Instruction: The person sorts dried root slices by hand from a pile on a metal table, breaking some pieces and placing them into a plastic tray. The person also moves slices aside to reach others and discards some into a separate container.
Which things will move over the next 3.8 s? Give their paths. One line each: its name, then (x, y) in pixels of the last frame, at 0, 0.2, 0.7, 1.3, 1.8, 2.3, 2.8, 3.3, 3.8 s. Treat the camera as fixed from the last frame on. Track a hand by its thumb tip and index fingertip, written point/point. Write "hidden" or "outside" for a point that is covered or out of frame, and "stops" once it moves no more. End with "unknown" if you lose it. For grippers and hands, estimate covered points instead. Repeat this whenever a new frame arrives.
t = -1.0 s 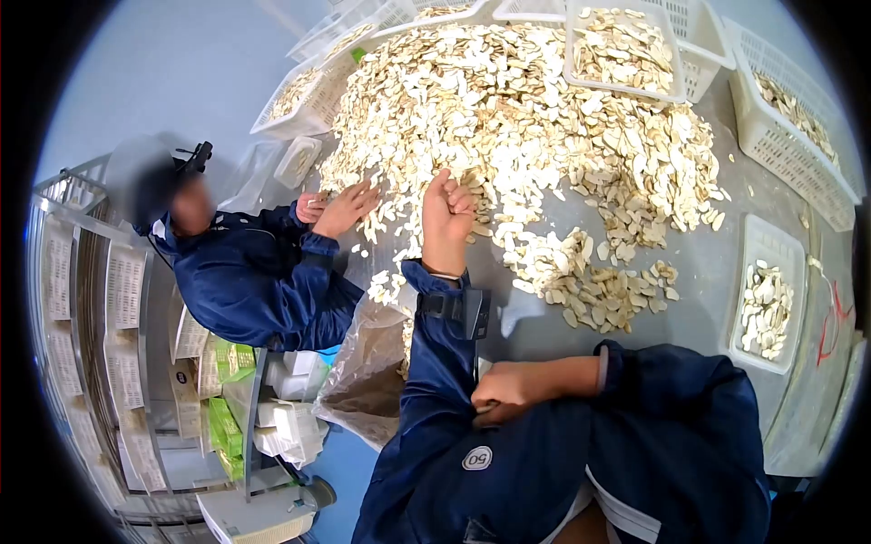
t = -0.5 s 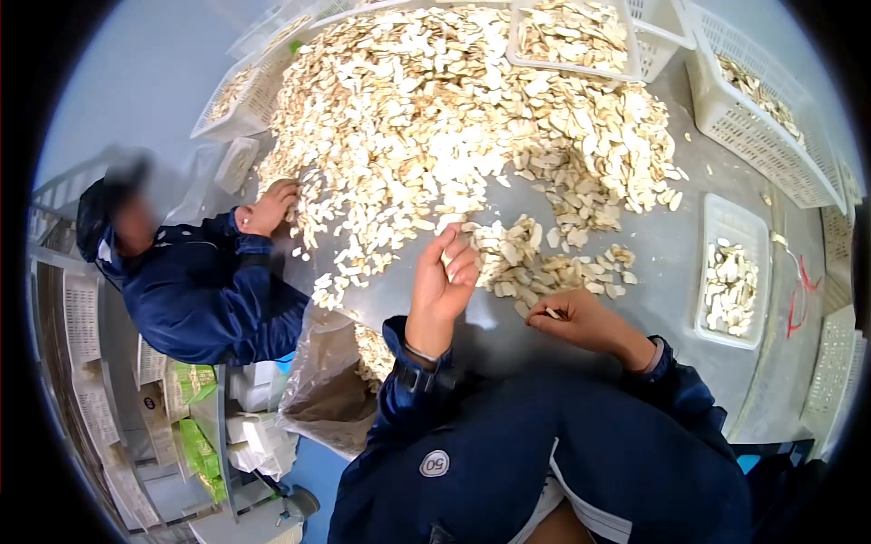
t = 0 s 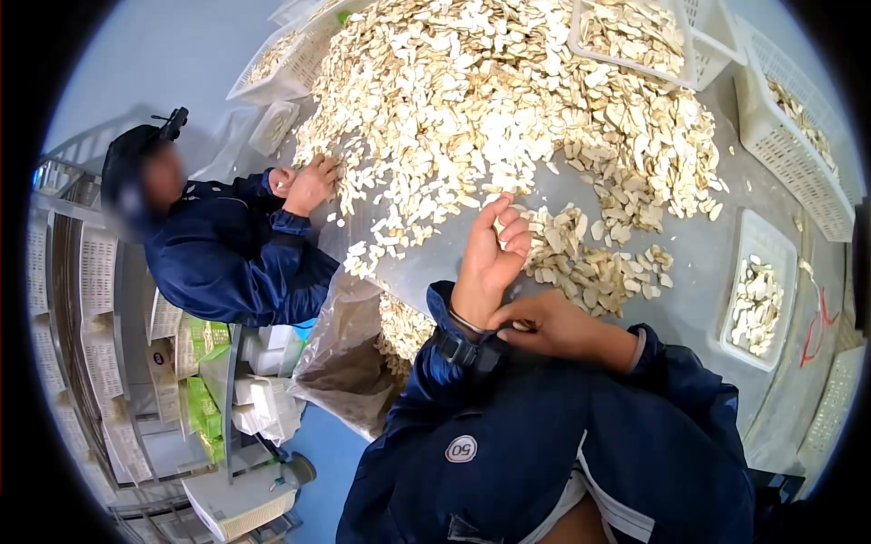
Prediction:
small bunch of dried root slices: (521, 325) (519, 328) (561, 307) (625, 283) (606, 275) (621, 272) (647, 296) (648, 296) (634, 293)
few pale dried root slices: (499, 233) (500, 229) (487, 245) hidden hidden hidden (530, 239) (558, 243) (589, 248)
left hand: (505, 200)/(505, 199) (503, 195)/(503, 195) (485, 207)/(490, 203) (543, 290)/(546, 287) (551, 279)/(552, 267) (528, 259)/(525, 246) (547, 235)/(542, 227) (586, 257)/(575, 232) (578, 220)/(598, 233)
right hand: (506, 339)/(496, 326) (505, 341)/(502, 334) (544, 317)/(540, 307) (615, 289)/(616, 280) (602, 279)/(602, 264) (612, 274)/(612, 276) (642, 278)/(631, 281) (642, 280)/(630, 281) (643, 262)/(617, 266)

